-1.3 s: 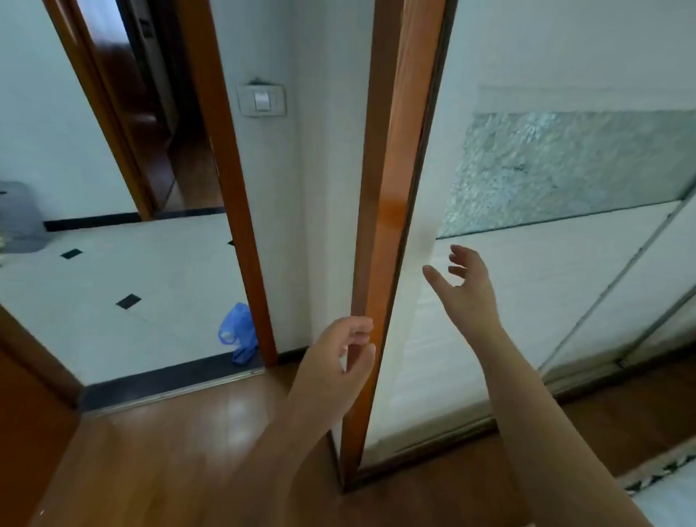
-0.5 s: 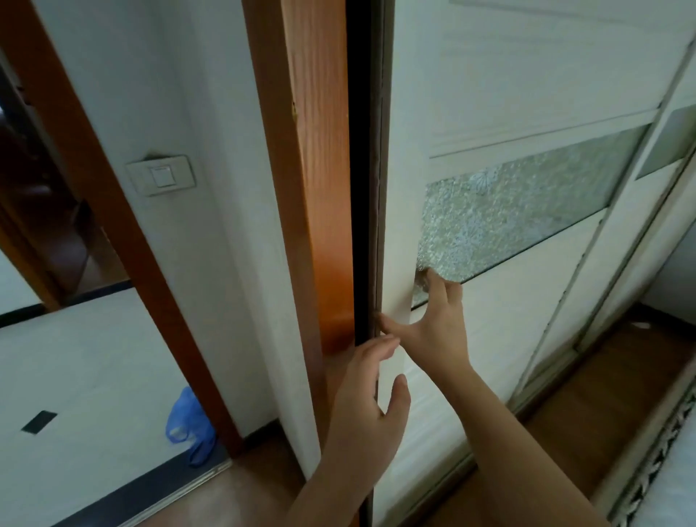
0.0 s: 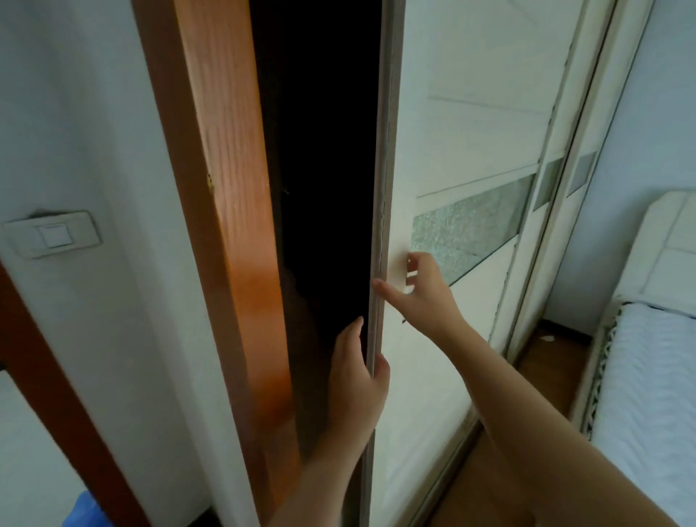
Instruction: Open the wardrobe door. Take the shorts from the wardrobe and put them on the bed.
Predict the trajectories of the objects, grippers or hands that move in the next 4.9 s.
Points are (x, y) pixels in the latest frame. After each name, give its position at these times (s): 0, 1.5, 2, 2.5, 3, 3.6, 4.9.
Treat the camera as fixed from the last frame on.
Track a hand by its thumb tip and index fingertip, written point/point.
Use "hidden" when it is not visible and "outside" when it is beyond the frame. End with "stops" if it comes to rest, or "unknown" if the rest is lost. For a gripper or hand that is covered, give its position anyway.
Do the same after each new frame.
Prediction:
white sliding wardrobe door: (462, 239) (547, 177) (546, 182) (540, 184) stops
left hand: (385, 348)/(365, 311) (511, 228)/(496, 222) (508, 233)/(491, 225) (520, 210)/(514, 201) (423, 208)/(412, 191) (333, 218)/(336, 200) (316, 225)/(313, 211)
right hand: (374, 281)/(404, 256) (499, 198)/(516, 194) (496, 202)/(514, 200) (507, 211)/(521, 205) (453, 191)/(456, 183) (372, 82)/(382, 88) (399, 101)/(383, 112)

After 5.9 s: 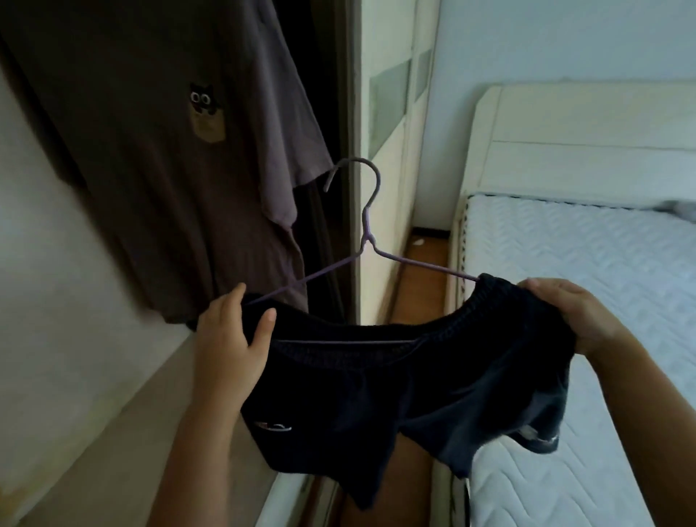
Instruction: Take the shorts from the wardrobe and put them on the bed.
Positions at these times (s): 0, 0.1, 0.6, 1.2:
navy shorts on a purple hanger: (402, 386) (426, 406) outside hidden
left hand: (269, 309)/(242, 283) (298, 325)/(272, 289) (458, 459)/(467, 422) unknown
right hand: (534, 288)/(507, 309) (601, 334)/(557, 345) unknown

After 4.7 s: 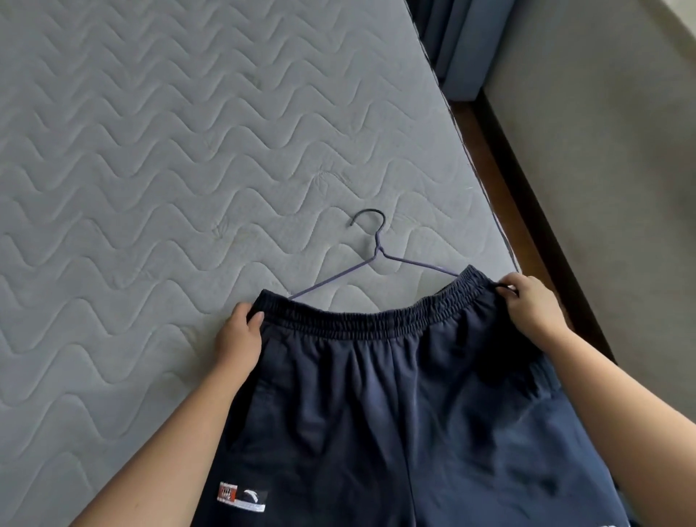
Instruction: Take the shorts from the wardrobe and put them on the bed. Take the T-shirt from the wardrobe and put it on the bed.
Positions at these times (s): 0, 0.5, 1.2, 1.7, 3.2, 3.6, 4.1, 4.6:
navy shorts on a purple hanger: (397, 418) (394, 400) (387, 410) stops
left hand: (256, 310)/(253, 312) (247, 310)/(241, 305) outside outside unknown
right hand: (499, 286)/(497, 285) (526, 290)/(512, 283) outside/(551, 511) outside unknown

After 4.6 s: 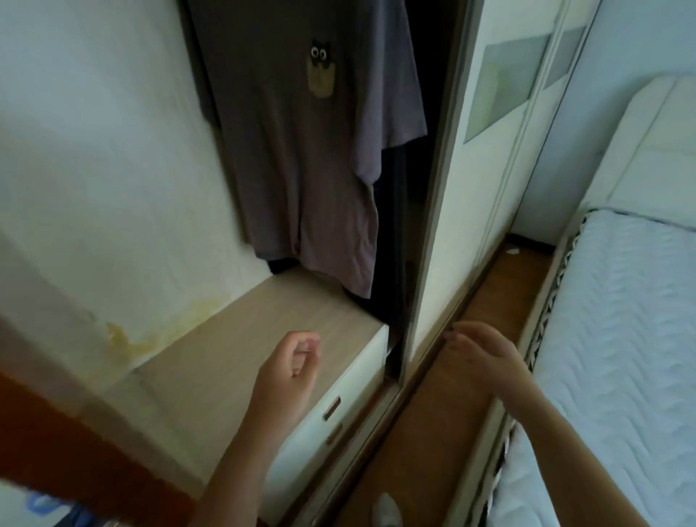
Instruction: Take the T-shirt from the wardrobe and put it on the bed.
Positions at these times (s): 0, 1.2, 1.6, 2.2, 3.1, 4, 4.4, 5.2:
mauve cat T-shirt on a blue hanger: (304, 125) (295, 49) (280, 12) (366, 108) (504, 324) hidden hidden hidden
left hand: (322, 344)/(326, 340) (197, 62)/(206, 51) (195, 55)/(203, 40) (299, 35)/(274, 8) (482, 265)/(477, 266) unknown
right hand: (450, 336)/(448, 327) outside outside (468, 49)/(473, 59) (688, 443)/(673, 435) unknown

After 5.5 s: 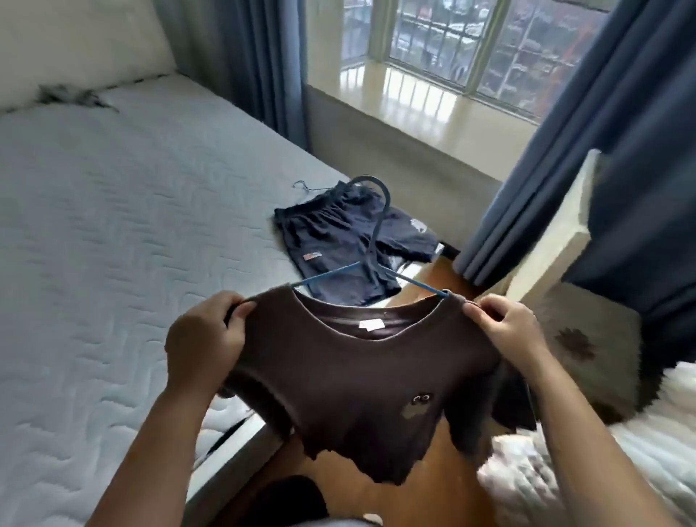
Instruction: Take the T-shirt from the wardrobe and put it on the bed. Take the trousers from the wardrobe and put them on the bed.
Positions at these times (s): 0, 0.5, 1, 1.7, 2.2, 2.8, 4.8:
mauve cat T-shirt on a blue hanger: (359, 386) (266, 298) (258, 250) (237, 256) (239, 259) (263, 275) (263, 275)
left hand: (249, 300)/(243, 308) (162, 269)/(156, 277) (151, 244)/(152, 249) (159, 246)/(159, 252) (172, 256)/(162, 256) (220, 330)/(221, 320) outside
right hand: (462, 305)/(469, 316) (342, 218)/(346, 218) (286, 181)/(290, 184) (261, 204)/(264, 206) (265, 212)/(268, 209) (328, 263)/(328, 258) (117, 491)/(117, 501)

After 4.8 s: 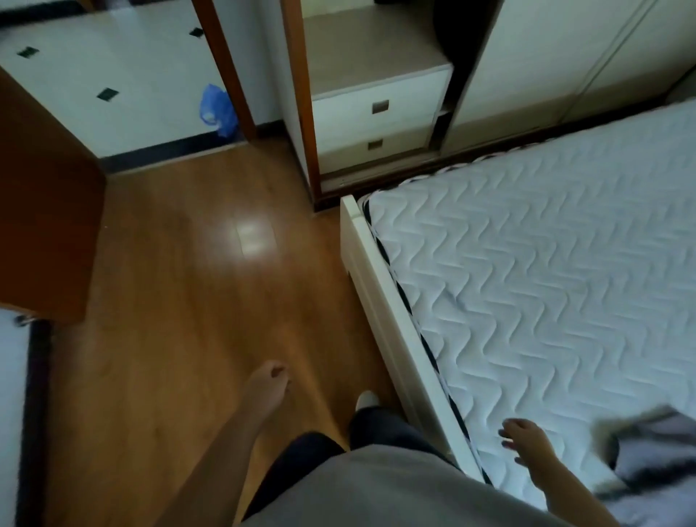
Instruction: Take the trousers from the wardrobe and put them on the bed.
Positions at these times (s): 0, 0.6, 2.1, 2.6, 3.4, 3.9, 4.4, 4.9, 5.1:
black drawstring trousers on a purple hanger: (457, 27) (457, 27) (457, 27) outside outside outside outside outside outside
left hand: (288, 368)/(293, 368) (195, 178)/(199, 183) outside outside outside outside outside outside outside
right hand: (505, 429)/(500, 434) (354, 192)/(358, 197) outside outside outside outside outside outside outside

